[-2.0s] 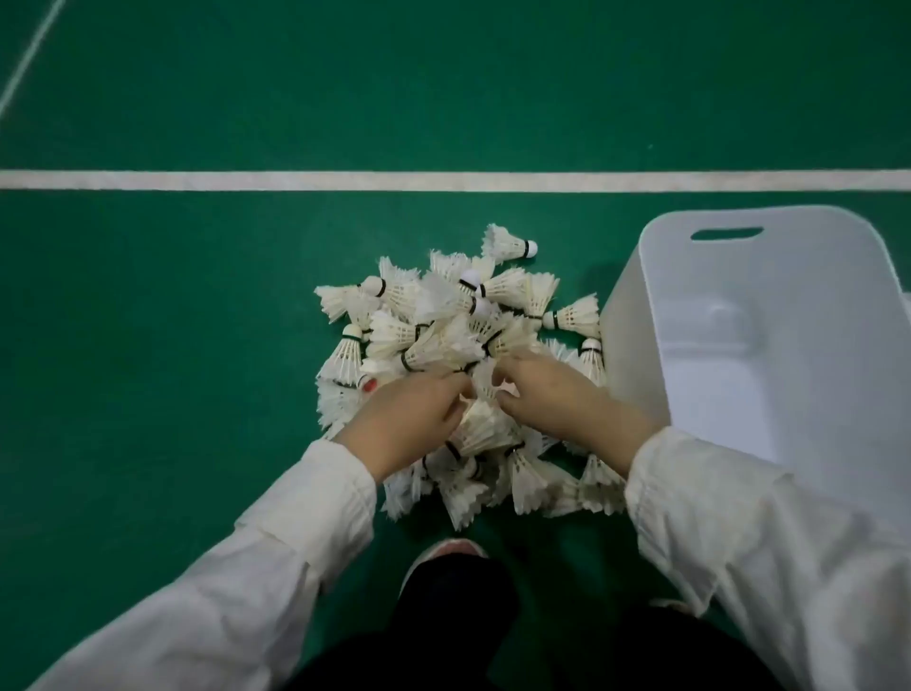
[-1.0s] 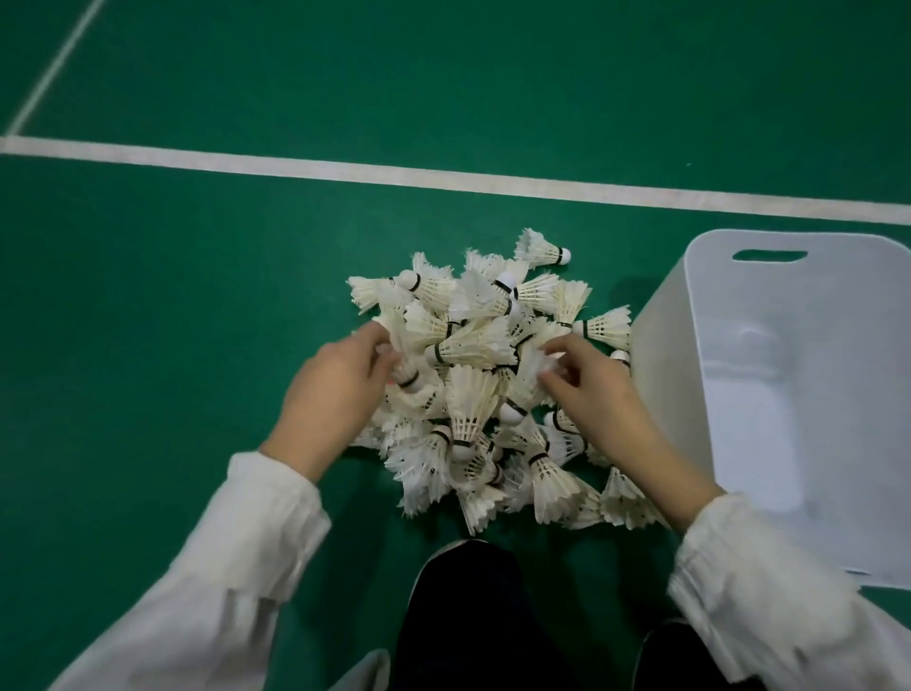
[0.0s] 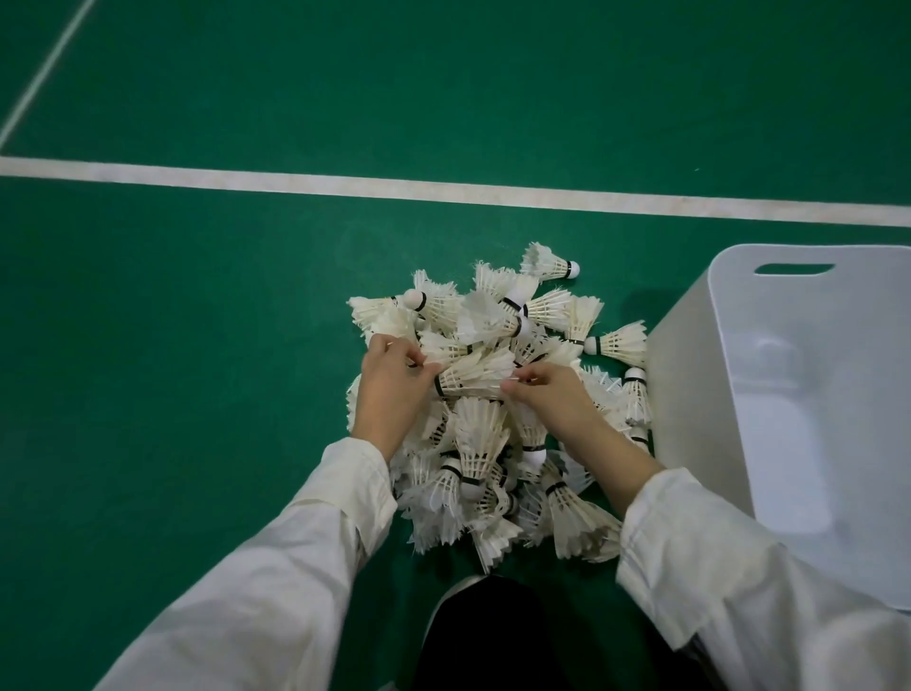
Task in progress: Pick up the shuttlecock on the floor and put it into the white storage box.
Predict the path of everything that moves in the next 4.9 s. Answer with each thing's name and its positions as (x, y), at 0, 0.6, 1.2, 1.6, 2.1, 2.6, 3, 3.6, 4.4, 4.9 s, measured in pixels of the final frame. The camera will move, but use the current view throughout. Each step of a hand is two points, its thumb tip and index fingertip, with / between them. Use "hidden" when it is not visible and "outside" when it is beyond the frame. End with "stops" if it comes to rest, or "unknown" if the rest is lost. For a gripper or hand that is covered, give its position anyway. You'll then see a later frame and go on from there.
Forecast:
cream feather shuttlecock: (394, 328) (372, 314) (850, 122) (884, 399) (787, 431) (783, 431) (775, 418) (863, 423) (810, 406) (743, 374)
white feather shuttlecock: (446, 348) (434, 340) (787, 261) outside (832, 501) (830, 502) (818, 487) (843, 444) (743, 376) (743, 376)
white feather shuttlecock: (530, 427) (558, 419) outside outside (815, 401) (724, 375) hidden hidden hidden hidden
white feather shuttlecock: (475, 375) (517, 362) (848, 296) (867, 358) (698, 341) (739, 349) (729, 345) (765, 453) stops
left hand: (439, 361)/(424, 362) (413, 343)/(399, 349) (771, 231)/(720, 222) (908, 461)/(867, 440) (797, 508)/(788, 498) (794, 509)/(791, 501) (787, 498)/(780, 488) (840, 423)/(839, 374) (789, 455)/(801, 445) (713, 320)/(687, 321)
right hand: (497, 380)/(503, 380) (539, 373)/(540, 385) outside outside (739, 374)/(741, 342) (784, 350)/(772, 358) (832, 369)/(806, 347) (851, 470)/(847, 428) (843, 468)/(808, 420) (740, 380)/(734, 385)

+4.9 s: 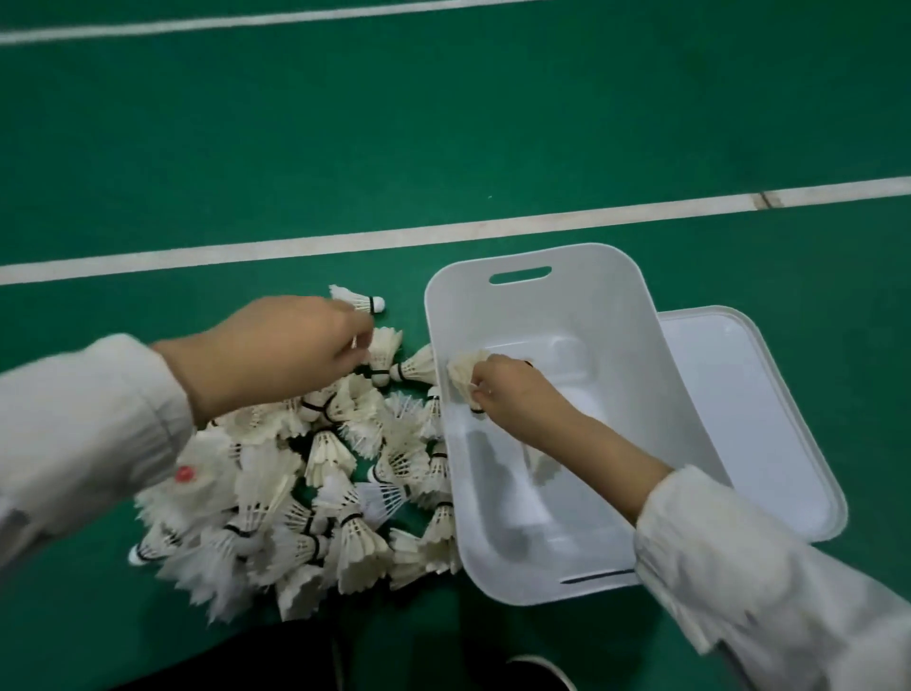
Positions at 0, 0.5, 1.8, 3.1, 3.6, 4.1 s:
cream feather shuttlecock: hidden hidden (243, 492) (80, 370) (373, 277) (507, 401)
shuttlecock with bright red dot: (186, 474) (186, 474) (186, 474) (161, 417) (418, 363) (544, 479)
cream feather shuttlecock: hidden hidden hidden (264, 387) (523, 338) (566, 344)
left hand: (374, 339)/(368, 342) (304, 419)/(305, 424) (253, 505)/(241, 499) (124, 387)/(120, 390) (399, 309)/(363, 335) (538, 439)/(529, 436)
right hand: (477, 382)/(482, 388) (450, 370)/(447, 358) (252, 474)/(259, 471) (242, 394)/(257, 392) (531, 347)/(533, 350) (574, 360)/(569, 370)

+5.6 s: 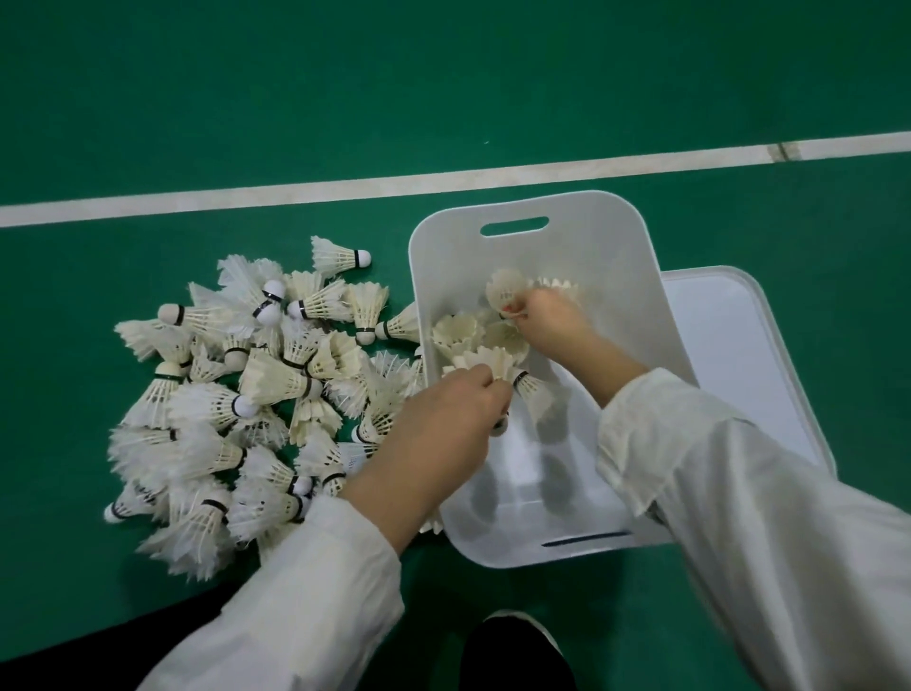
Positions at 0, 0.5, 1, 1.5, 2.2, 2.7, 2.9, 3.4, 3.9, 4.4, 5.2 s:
cream feather shuttlecock: (487, 373) (514, 433) (546, 335) hidden hidden hidden hidden hidden hidden hidden hidden
cream feather shuttlecock: (276, 380) (276, 380) (276, 380) (261, 380) (244, 380) (185, 374) (68, 365) (120, 347) (111, 379) (60, 328) (164, 200)
white feather shuttlecock: (211, 405) (211, 405) (211, 405) (211, 405) (211, 405) (211, 405) (211, 405) (211, 405) (218, 395) (176, 377) (269, 306)
cream feather shuttlecock: hidden hidden hidden hidden (309, 358) (310, 352) (275, 367) (274, 389) (270, 390) (263, 355) (354, 216)
left hand: (478, 400)/(500, 394) (523, 408)/(540, 406) (400, 331)/(389, 330) (342, 385)/(341, 389) (241, 388)/(244, 371) (179, 387)/(181, 369) (78, 414)/(111, 388) (183, 398)/(156, 396) (175, 401)/(168, 401) (124, 361)/(115, 366) (223, 282)/(223, 279)
right hand: (522, 315)/(518, 314) (537, 415)/(534, 404) (566, 333)/(561, 335) (458, 319)/(452, 318) (325, 369)/(328, 371) (326, 352)/(328, 355) (287, 372)/(290, 372) (285, 389)/(291, 390) (279, 394)/(285, 395) (276, 355)/(281, 352) (371, 218)/(373, 214)

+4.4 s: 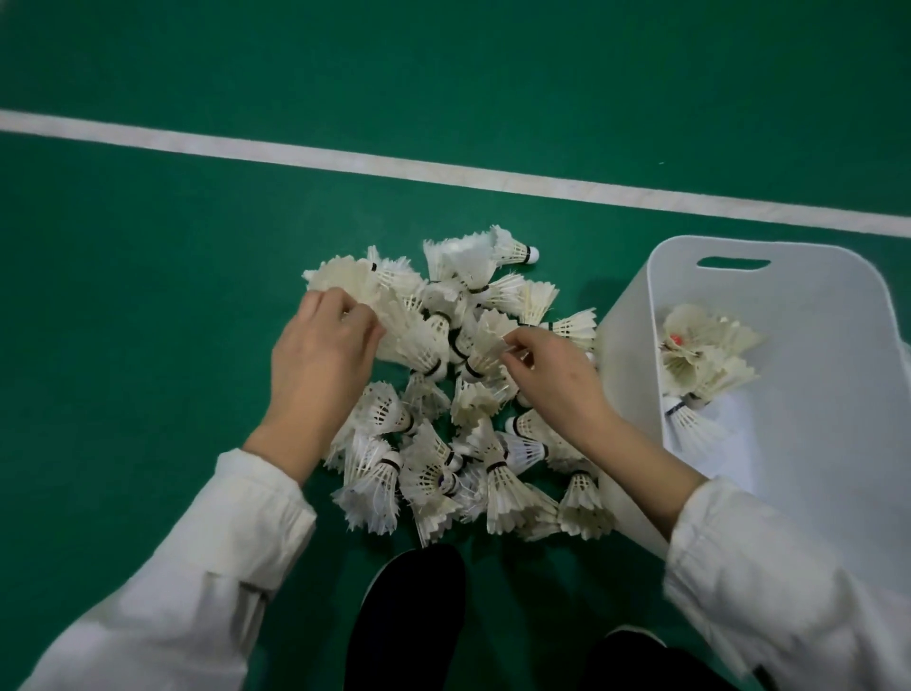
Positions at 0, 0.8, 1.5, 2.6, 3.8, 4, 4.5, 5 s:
cream feather shuttlecock: (343, 282) (630, 216) (735, 431) (757, 411) (731, 335) (678, 301) (665, 308) (671, 310)
white feather shuttlecock: (414, 346) (628, 319) (730, 495) (733, 420) (676, 397) (676, 397) (676, 397) hidden
cream feather shuttlecock: (488, 342) (711, 248) (766, 399) hidden hidden hidden hidden hidden
left hand: (382, 323)/(367, 325) (619, 293)/(601, 287) (712, 492)/(705, 486) (725, 404)/(739, 380) (657, 338)/(639, 344) (587, 354)/(564, 356) (529, 383)/(524, 382) (473, 398)/(465, 395)
right hand: (506, 346)/(500, 342) (740, 256)/(723, 249) (794, 417)/(781, 412) (752, 439)/(742, 436) (738, 355)/(724, 351) (680, 316)/(675, 321) (673, 322)/(665, 299) (522, 396)/(519, 381)

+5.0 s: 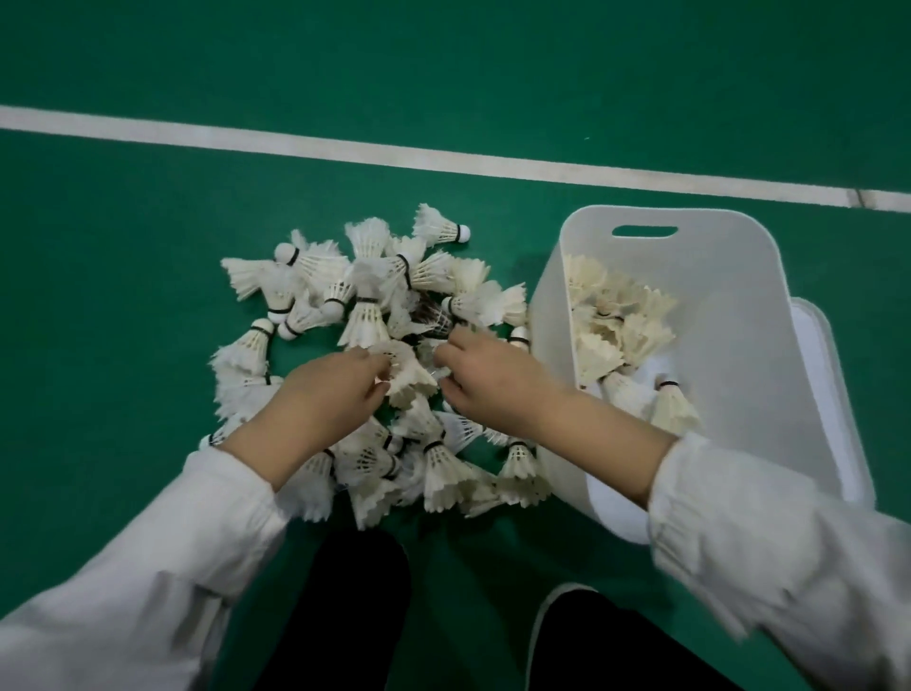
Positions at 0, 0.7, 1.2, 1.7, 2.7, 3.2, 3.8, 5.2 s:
shuttlecock with blue dot: (378, 365) (378, 365) (383, 352) (402, 348) (388, 352) (608, 251) (644, 376) hidden
cream feather shuttlecock: (364, 322) (361, 316) (327, 329) (295, 331) (314, 322) (535, 183) (634, 292) (691, 346)
shuttlecock with dark red dot: hidden hidden (308, 396) (308, 396) (311, 379) (505, 259) (634, 361) (642, 404)
left hand: (393, 375)/(388, 373) (329, 345)/(350, 300) (302, 322)/(312, 317) (285, 350)/(283, 341) (309, 349)/(309, 343) (514, 212)/(503, 204) (629, 319)/(624, 308) (648, 368)/(634, 365)
right hand: (438, 368)/(438, 355) (398, 369)/(389, 334) (388, 371)/(387, 369) (396, 372)/(400, 367) (386, 365)/(390, 363) (624, 270)/(625, 267) (651, 398)/(640, 389) (731, 367)/(725, 378)

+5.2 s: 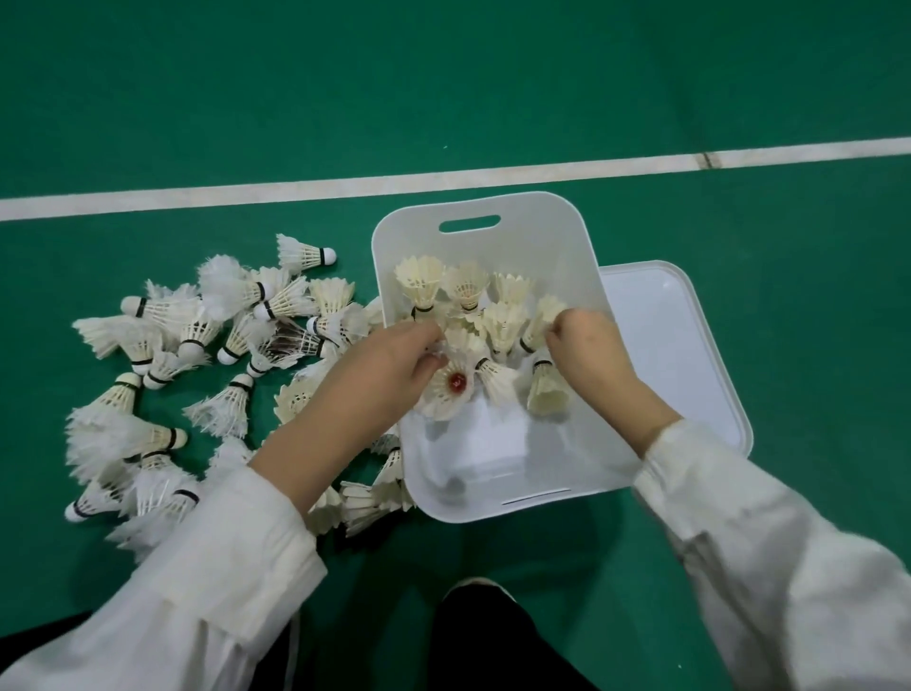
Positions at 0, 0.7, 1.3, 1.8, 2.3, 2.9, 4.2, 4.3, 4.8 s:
cream feather shuttlecock: (541, 322) (535, 310) (530, 301) (530, 301) (530, 301) hidden hidden hidden hidden
shuttlecock with dark red dot: (450, 385) (458, 370) (532, 347) (508, 344) (482, 355) (442, 373) (442, 373) (442, 373) hidden
cream feather shuttlecock: (298, 402) (298, 402) (298, 402) (298, 402) (298, 402) (299, 383) (242, 397) (240, 396) (226, 265)
bunch of white shuttlecocks: hidden hidden hidden (242, 491) (242, 491) (242, 491) (242, 518) (234, 509) (164, 363)
left hand: (445, 350)/(438, 349) (452, 338)/(447, 336) (427, 307)/(420, 314) (332, 387)/(325, 386) (220, 406)/(219, 413) (166, 463)/(176, 463) (227, 520)/(243, 474) (220, 510)/(231, 468) (136, 356)/(145, 305)
right hand: (565, 335)/(565, 347) (515, 330)/(495, 309) (535, 361)/(543, 356) (512, 364)/(507, 340) (283, 366)/(295, 362) (289, 420)/(297, 411) (236, 415)/(259, 421) (234, 411)/(257, 417) (214, 293)/(249, 300)

